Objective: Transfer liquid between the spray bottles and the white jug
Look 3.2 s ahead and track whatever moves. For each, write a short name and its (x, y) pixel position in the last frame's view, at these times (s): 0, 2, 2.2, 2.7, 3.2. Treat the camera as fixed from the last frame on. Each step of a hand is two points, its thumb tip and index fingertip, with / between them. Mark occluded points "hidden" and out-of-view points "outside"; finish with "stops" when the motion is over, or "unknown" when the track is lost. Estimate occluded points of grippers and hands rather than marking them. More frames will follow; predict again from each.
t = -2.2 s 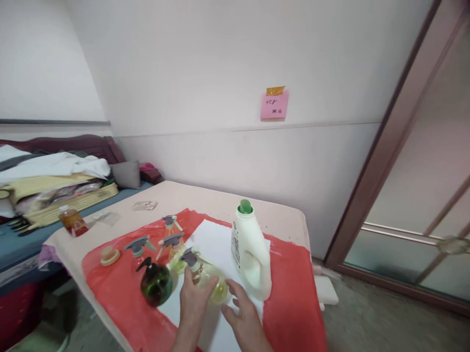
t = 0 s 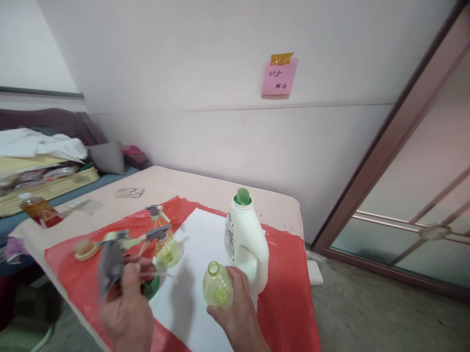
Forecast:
translucent yellow ribbed bottle: (218, 286) (220, 277) (217, 276) (213, 270) (203, 279)
grey spray head with tube: (112, 266) (198, 259) stops
white jug with green spout: (246, 243) hidden (297, 246) (312, 254) (316, 257)
left hand: (134, 261)/(139, 260) (224, 296)/(217, 264) (221, 293)/(213, 260) (218, 284)/(210, 259) (242, 268)/(229, 258)

